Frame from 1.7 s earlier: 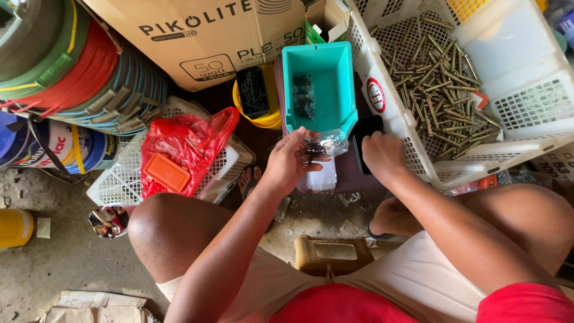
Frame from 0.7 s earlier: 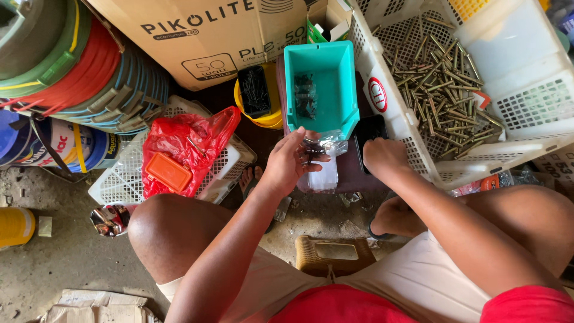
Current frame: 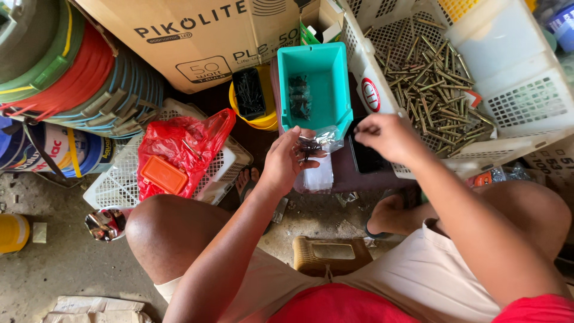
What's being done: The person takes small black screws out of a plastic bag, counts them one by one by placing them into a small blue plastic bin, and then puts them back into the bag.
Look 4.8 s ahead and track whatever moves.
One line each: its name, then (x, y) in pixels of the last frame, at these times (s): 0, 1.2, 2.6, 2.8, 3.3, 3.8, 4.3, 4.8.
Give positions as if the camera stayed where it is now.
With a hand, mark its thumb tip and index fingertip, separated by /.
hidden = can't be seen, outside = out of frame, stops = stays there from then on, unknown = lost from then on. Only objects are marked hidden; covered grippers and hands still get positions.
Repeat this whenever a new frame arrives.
small clear plastic bag of black screws: (318, 144) (335, 145) (336, 156) (336, 155) (329, 145) (319, 139) stops
left hand: (297, 128)/(312, 133) (319, 131)/(333, 134) (323, 133)/(338, 144) (323, 132)/(341, 143) (314, 131)/(325, 135) (302, 124)/(312, 133) (294, 122)/(307, 129) (295, 121)/(309, 129)
right hand: (357, 137)/(358, 128) (362, 136)/(361, 128) (348, 149)/(341, 143) (347, 145)/(340, 134) (346, 144)/(351, 130) (356, 122)/(354, 121) (360, 146)/(364, 146) (369, 140)/(371, 154)

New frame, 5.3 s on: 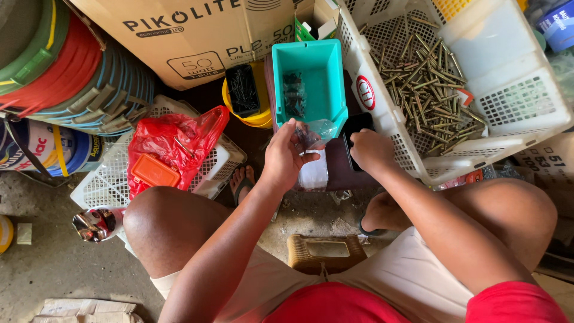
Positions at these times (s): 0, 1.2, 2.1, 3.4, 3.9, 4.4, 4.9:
left hand: (291, 120)/(304, 129) (305, 130)/(315, 131) (310, 133)/(319, 133) (305, 136)/(313, 127) stops
right hand: (354, 145)/(355, 144) (339, 129)/(340, 125) (345, 127)/(338, 113) (359, 139)/(357, 137) (357, 143)/(353, 141) (355, 150)/(353, 148) (360, 148)/(361, 148)

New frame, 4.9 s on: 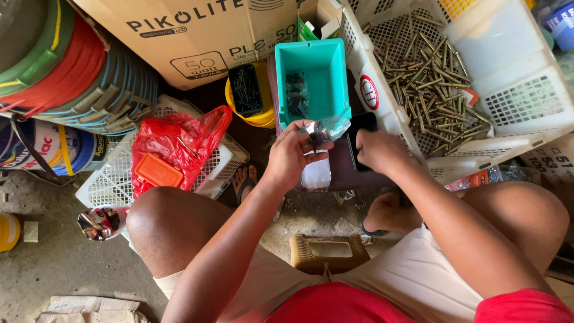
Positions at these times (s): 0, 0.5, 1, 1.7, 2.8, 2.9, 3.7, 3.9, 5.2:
right hand: (363, 148)/(365, 148) (363, 151)/(362, 153) (362, 157)/(363, 159) (363, 152)/(368, 161) (378, 155)/(377, 168) (375, 153)/(376, 166) (374, 157)/(375, 167) (377, 156)/(378, 169) (372, 123)/(370, 126)

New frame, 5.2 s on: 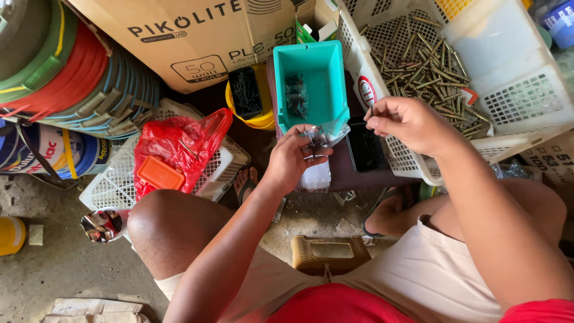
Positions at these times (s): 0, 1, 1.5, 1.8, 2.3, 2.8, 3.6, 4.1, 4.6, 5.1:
small clear plastic bag of black screws: (324, 138) (330, 144) (327, 152) (326, 145) (322, 143) (320, 144) (322, 144) (330, 149) (325, 146) (326, 144)
small black screw: hidden hidden hidden hidden hidden hidden (353, 127) (342, 139) hidden hidden
left hand: (306, 141)/(315, 129) (314, 144)/(324, 135) (320, 152)/(330, 142) (312, 144)/(323, 135) (306, 143)/(316, 134) (306, 143)/(316, 134) (307, 144)/(317, 134) (316, 149)/(327, 140) (311, 146)/(322, 136) (310, 146)/(321, 135)
right hand: (369, 122)/(367, 125) (359, 122)/(351, 121) (342, 144)/(337, 143) (355, 124)/(351, 117) (357, 144)/(362, 138) (365, 140)/(366, 149) (359, 129)/(359, 121) (348, 142)/(346, 136) (356, 124)/(351, 116) (359, 143)/(361, 142)

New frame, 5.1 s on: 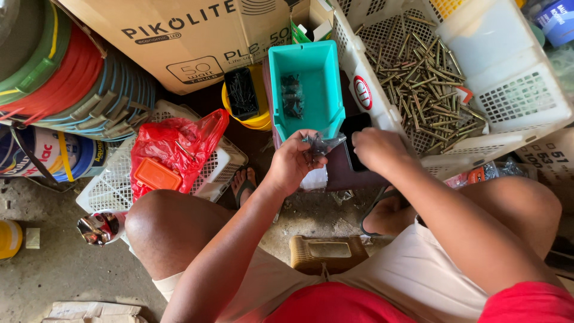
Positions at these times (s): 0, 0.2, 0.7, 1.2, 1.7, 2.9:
small clear plastic bag of black screws: (323, 144) (323, 144) (321, 146) (321, 146) (323, 146) (310, 155)
right hand: (356, 142)/(358, 141) (352, 148)/(351, 141) (357, 152)/(353, 147) (358, 144)/(363, 149) (363, 117)/(361, 111) (361, 147)/(360, 147)

